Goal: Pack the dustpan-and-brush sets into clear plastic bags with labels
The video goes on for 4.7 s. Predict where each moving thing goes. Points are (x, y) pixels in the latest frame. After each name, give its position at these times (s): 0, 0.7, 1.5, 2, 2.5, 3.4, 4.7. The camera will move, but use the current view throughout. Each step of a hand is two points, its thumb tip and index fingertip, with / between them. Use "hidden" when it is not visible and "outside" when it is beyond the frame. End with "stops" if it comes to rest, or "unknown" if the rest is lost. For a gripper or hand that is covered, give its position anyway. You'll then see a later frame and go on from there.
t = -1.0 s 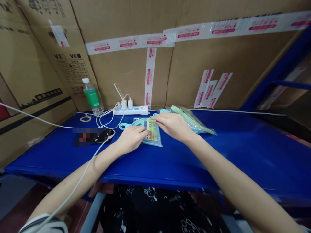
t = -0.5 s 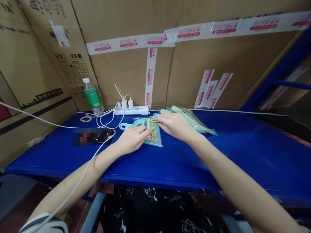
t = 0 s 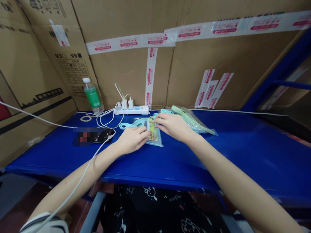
right hand: (155, 126)/(153, 126) (159, 130)/(156, 132) (157, 130)/(152, 129) (156, 127)/(151, 126) (158, 130)/(151, 128) (160, 128)/(150, 130) (155, 129)/(154, 131)

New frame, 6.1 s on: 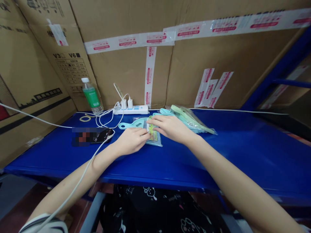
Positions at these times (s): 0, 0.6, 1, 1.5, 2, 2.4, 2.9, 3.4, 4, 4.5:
left hand: (148, 137)/(147, 139) (146, 136)/(148, 138) (146, 137)/(147, 140) (148, 136)/(150, 136) (147, 137)/(147, 140) (147, 137)/(151, 135) (145, 136)/(147, 139) (140, 134)/(152, 133) (141, 134)/(150, 137) (149, 138)/(145, 141)
right hand: (153, 128)/(147, 126) (159, 127)/(150, 125) (155, 132)/(146, 129) (158, 127)/(151, 126) (156, 132)/(148, 129) (157, 133)/(152, 132) (157, 132)/(156, 134) (161, 127)/(152, 130) (158, 130)/(156, 134) (158, 126)/(157, 129)

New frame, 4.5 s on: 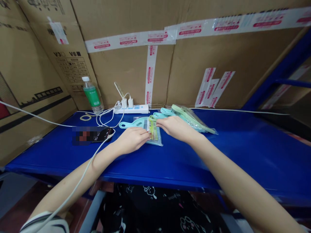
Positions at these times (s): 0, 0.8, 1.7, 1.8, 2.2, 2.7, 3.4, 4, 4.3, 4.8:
light blue hand brush: (141, 125) (141, 125) (143, 132) (143, 131) (144, 135) (153, 143) (155, 144) stops
light blue dustpan: (144, 129) (144, 129) (148, 135) (148, 136) (148, 138) (156, 146) (159, 147) stops
clear plastic bag: (151, 133) (151, 133) (153, 137) (153, 137) (150, 138) (161, 146) (164, 145) stops
yellow paper label: (153, 131) (153, 131) (155, 134) (155, 134) (153, 134) (158, 133) (161, 135) (160, 135) (161, 136) (164, 135)
green dustpan and brush set: (188, 116) (188, 116) (192, 115) (193, 115) (196, 114) stops
clear plastic bag: (196, 118) (196, 118) (200, 117) (201, 117) (204, 116) stops
left hand: (149, 138)/(145, 140) (150, 142)/(146, 140) (156, 151)/(154, 151) (154, 147)/(152, 148) (136, 127)/(134, 129) (144, 138)/(145, 142) (147, 141)/(149, 143) stops
right hand: (159, 125)/(157, 129) (157, 129)/(152, 129) (159, 124)/(157, 120) (159, 123)/(157, 119) (163, 120)/(160, 118) (157, 131)/(150, 124) (165, 126)/(161, 126) (163, 126)/(163, 130) (163, 127)/(162, 127) (163, 139)/(167, 134)

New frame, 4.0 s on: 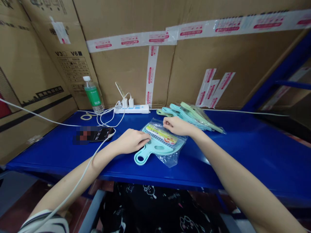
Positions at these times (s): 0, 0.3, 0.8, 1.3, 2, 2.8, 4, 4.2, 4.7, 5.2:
light blue hand brush: (155, 143) (156, 143) (156, 143) (157, 143) (157, 142) (159, 140) (155, 127) (158, 120) (164, 111) (154, 129)
light blue dustpan: (159, 146) (160, 146) (160, 146) (160, 146) (159, 145) (161, 143) (157, 129) (160, 123) (165, 114) (156, 132)
clear plastic bag: (164, 144) (165, 144) (165, 144) (166, 144) (163, 144) (166, 144) (156, 129) (156, 125) (132, 101) (118, 110)
yellow paper label: (161, 135) (162, 135) (164, 135) (168, 132) (139, 114) (138, 120) stops
left hand: (147, 140)/(149, 142) (147, 140)/(148, 143) (147, 140)/(148, 143) (147, 140)/(148, 143) (147, 141)/(147, 143) (155, 163)/(158, 156) (139, 129)/(147, 124) (145, 132)/(152, 127) (120, 112)/(129, 109) unknown
right hand: (164, 126)/(164, 129) (163, 127)/(163, 127) (163, 139)/(167, 134) (168, 129)/(169, 129) (142, 111)/(139, 111) (160, 127)/(160, 129) (163, 123)/(160, 117) (166, 119)/(165, 113) (174, 111)/(173, 106) (163, 123)/(160, 117)

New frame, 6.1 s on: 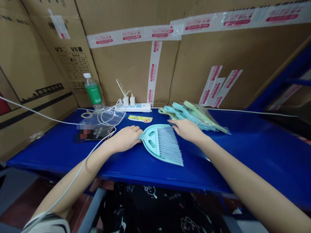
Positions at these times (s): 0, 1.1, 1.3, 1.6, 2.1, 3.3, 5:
light blue hand brush: (158, 142) (156, 136) (156, 135) (158, 135) (159, 137) (166, 131) (183, 141)
light blue dustpan: (160, 145) (158, 142) (159, 141) (162, 140) (160, 125) (161, 110) (163, 111)
left hand: (140, 141)/(140, 137) (144, 139)/(140, 134) (144, 138)/(141, 132) (146, 138)/(145, 131) (143, 133)/(143, 129) (144, 105)/(148, 100) (163, 138)/(165, 135)
right hand: (173, 126)/(166, 123) (151, 147)/(157, 150) (150, 149)/(158, 147) (154, 150)/(160, 147) (161, 147)/(168, 146) (154, 143)/(162, 142) (203, 112)/(200, 112)

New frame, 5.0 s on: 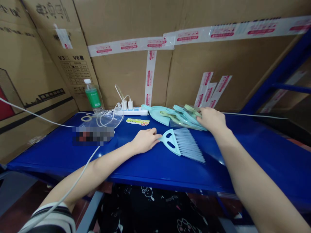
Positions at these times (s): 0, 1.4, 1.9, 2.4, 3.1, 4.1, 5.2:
green dustpan and brush set: (197, 115) (146, 144) (145, 145) (145, 143) (147, 140) (151, 140) (152, 140)
clear plastic bag: (203, 118) (141, 143) (149, 143) (149, 143) (152, 144) (153, 143) (153, 142)
yellow paper label: hidden (150, 133) (148, 133) (145, 134) (152, 135) (155, 137) (167, 123)
left hand: (159, 141)/(161, 138) (146, 134)/(147, 133) (152, 137)/(147, 138) (150, 156)/(153, 151) (135, 151)/(143, 152) (133, 146)/(138, 147) (132, 146)/(138, 147)
right hand: (197, 116)/(194, 116) (147, 149)/(147, 152) (160, 131)/(157, 132) (160, 129)/(161, 133) (164, 133)/(159, 128) (161, 132)/(165, 136) (171, 120)/(165, 118)

